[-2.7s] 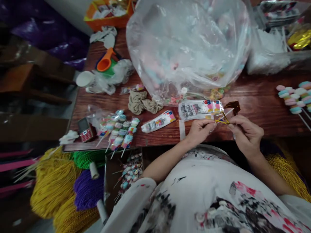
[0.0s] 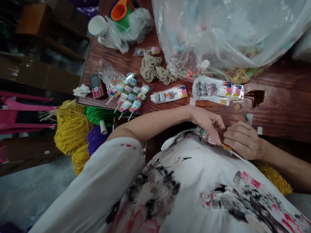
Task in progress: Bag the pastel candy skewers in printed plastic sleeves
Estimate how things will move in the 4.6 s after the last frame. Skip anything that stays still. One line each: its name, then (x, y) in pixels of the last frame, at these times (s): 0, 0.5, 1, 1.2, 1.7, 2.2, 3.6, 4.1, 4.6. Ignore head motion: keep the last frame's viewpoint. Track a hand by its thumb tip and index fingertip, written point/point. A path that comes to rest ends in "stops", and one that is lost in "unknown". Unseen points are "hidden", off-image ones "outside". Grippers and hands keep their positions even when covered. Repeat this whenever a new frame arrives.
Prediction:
sleeved pastel candy skewer: (208, 136) (230, 104) (232, 122) (224, 126) (202, 131) (125, 139) hidden hidden hidden
printed plastic sleeve: hidden hidden hidden hidden hidden hidden (220, 85) (217, 109) (219, 109)
left hand: (216, 147)/(216, 141) (232, 140)/(225, 142) (231, 93)/(231, 88) (237, 122)/(234, 125) (199, 123)/(204, 121) (143, 139)/(143, 138) (214, 90)/(214, 91) (214, 113)/(217, 113) (214, 110)/(215, 112)

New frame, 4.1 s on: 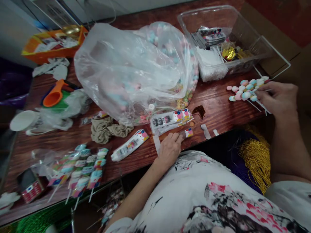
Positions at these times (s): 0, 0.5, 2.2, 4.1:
pastel candy skewer with pink middle: (242, 96) (237, 94) (231, 111) hidden
right hand: (255, 93)/(257, 90) (244, 83)/(243, 86) (247, 103)/(247, 105) unknown

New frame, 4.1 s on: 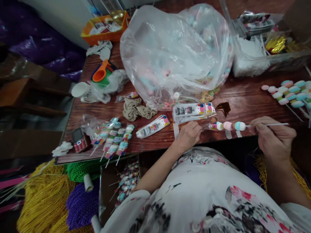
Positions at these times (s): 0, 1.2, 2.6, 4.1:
pastel candy skewer with pink middle: hidden (225, 128) (212, 127) (208, 129)
printed plastic sleeve: (205, 127) (205, 132) (200, 132) (197, 131)
left hand: (201, 130)/(200, 132) (206, 135)/(208, 126) (210, 137)/(205, 127) (206, 136)/(205, 125)

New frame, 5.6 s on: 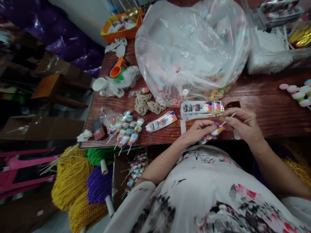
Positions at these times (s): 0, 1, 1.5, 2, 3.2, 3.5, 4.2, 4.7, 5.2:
pastel candy skewer with pink middle: (210, 135) (211, 132) (205, 135) hidden (201, 128) (197, 130) (200, 141) (198, 134) (200, 129)
printed plastic sleeve: (210, 135) (211, 132) (205, 135) hidden (201, 128) (197, 130) (200, 141) (198, 134) (200, 129)
gold twist tie: hidden hidden hidden hidden hidden (225, 109) (213, 131) (219, 121) (202, 123)
left hand: (219, 127)/(220, 130) (212, 122)/(215, 123) (212, 120)/(211, 127) (213, 134)/(208, 137) (207, 123)/(207, 125) (203, 121)/(202, 123) (210, 134)/(210, 133) (206, 126)/(207, 127) (205, 129)/(207, 132)
right hand: (224, 120)/(222, 121) (215, 123)/(214, 123) (221, 117)/(218, 112) (213, 124)/(215, 128) (232, 110)/(232, 109) (233, 110)/(232, 111) (211, 136)/(218, 133) (222, 130)/(220, 130) (209, 130)/(201, 125)

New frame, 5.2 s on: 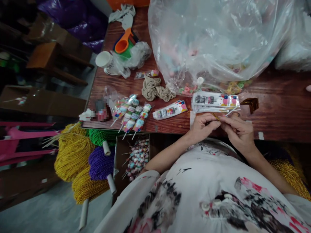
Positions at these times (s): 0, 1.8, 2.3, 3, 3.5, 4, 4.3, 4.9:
pastel candy skewer with pink middle: (214, 122) (204, 149) (206, 143) (238, 115) (235, 140) (186, 140) hidden hidden
printed plastic sleeve: (214, 122) (204, 149) (206, 143) (238, 115) (235, 140) (186, 140) hidden hidden
gold twist tie: (218, 117) (224, 160) (220, 152) hidden hidden hidden hidden hidden
left hand: (221, 124)/(221, 126) (219, 162)/(221, 149) (207, 149)/(201, 141) (239, 130)/(239, 101) (226, 143)/(231, 133) (193, 144)/(197, 134) (138, 155)/(137, 155) (219, 105)/(218, 105)
right hand: (224, 125)/(217, 119) (230, 156)/(222, 163) (224, 152)/(224, 151) (236, 117)/(234, 120) (221, 128)/(217, 128) (194, 143)/(184, 141) (199, 143)/(194, 145) (256, 140)/(253, 140)

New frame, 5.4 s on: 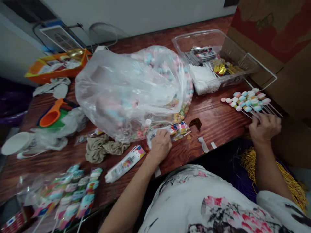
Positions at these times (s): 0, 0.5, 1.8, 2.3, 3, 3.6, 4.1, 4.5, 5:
pastel candy skewer with green band: (236, 106) (238, 105) hidden (189, 131) (185, 135) (190, 139) (189, 142) (187, 148) (181, 152)
printed plastic sleeve: (169, 132) (170, 132) (176, 133) (173, 134) (173, 136) (172, 140) (172, 143) (178, 147) (176, 150)
left hand: (167, 137)/(170, 137) (166, 137)/(169, 138) (164, 136)/(165, 138) (167, 137)/(166, 139) (169, 141)/(168, 141) (168, 145)/(167, 145) (176, 154)/(175, 144) (175, 153)/(179, 146) (176, 155)/(178, 149)
right hand: (254, 116)/(256, 113) (260, 107)/(261, 107) unknown

